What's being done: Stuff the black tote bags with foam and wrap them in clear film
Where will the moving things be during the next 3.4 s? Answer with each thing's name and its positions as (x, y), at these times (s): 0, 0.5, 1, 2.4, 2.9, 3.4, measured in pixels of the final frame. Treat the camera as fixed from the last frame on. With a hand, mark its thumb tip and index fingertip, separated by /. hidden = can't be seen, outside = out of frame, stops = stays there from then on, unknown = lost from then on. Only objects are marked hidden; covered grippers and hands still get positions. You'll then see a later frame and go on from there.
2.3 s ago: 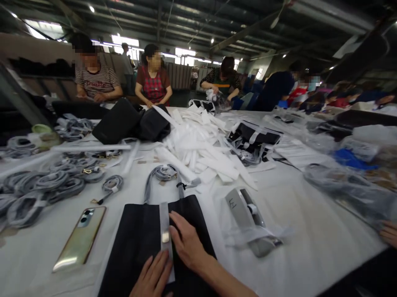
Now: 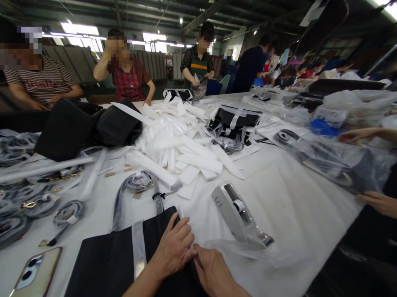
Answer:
long clear film strip: (248, 252) (248, 252) (248, 252) (262, 267) (242, 255) (242, 255)
left hand: (197, 250)/(193, 240) (193, 226)/(193, 232) (183, 271)/(192, 256) (184, 294)/(190, 270) (179, 296)/(189, 271) (179, 296)/(191, 273)

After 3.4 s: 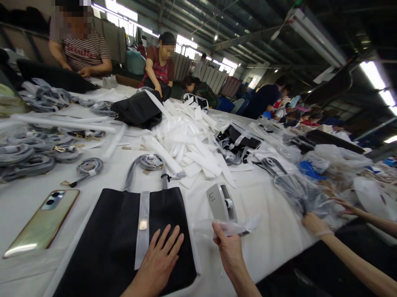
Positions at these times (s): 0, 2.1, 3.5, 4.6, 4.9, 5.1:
long clear film strip: (228, 228) (251, 229) (161, 226) (159, 229) stops
right hand: (214, 222)/(216, 226) (245, 225)/(241, 235) (115, 234)/(129, 244) (119, 245)/(105, 244) (120, 244)/(106, 243) (119, 247)/(102, 244)

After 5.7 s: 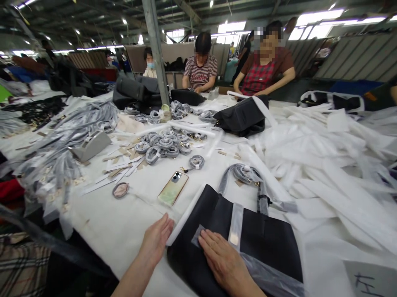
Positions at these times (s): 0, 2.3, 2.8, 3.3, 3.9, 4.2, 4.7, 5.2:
long clear film strip: (261, 274) hidden hidden (244, 271) (236, 264) stops

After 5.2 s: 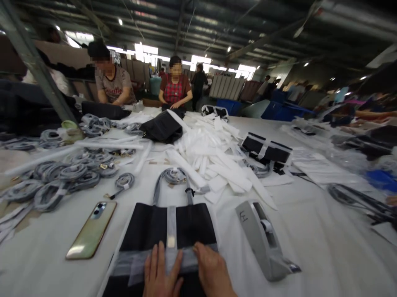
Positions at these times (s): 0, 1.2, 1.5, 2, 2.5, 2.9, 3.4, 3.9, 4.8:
long clear film strip: (172, 260) (168, 263) (168, 264) (165, 268) (166, 269) (166, 267) (167, 268) (167, 270) (161, 273)
small piece of clear tape: hidden hidden hidden hidden hidden (289, 265) outside (303, 296) hidden
right hand: (203, 250)/(196, 250) (199, 272)/(189, 263) (192, 284)/(184, 265) (196, 286)/(189, 265) (299, 253)/(292, 258) (287, 253)/(284, 261) outside (301, 296)/outside unknown

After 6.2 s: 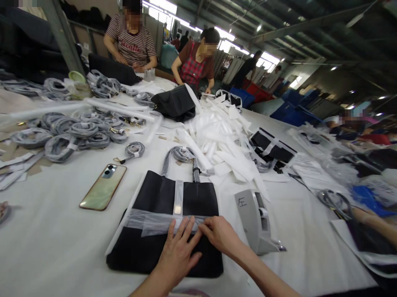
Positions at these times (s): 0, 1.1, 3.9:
black tote bag with wrapped handles: (172, 223) (172, 223) (300, 283)
long clear film strip: (172, 224) (174, 225) outside
small piece of clear tape: (200, 224) (209, 225) hidden
left hand: (202, 252)/(203, 228) (200, 249)/(203, 225) (248, 146)/(238, 147)
right hand: (202, 223)/(205, 235) (214, 222)/(220, 216) outside

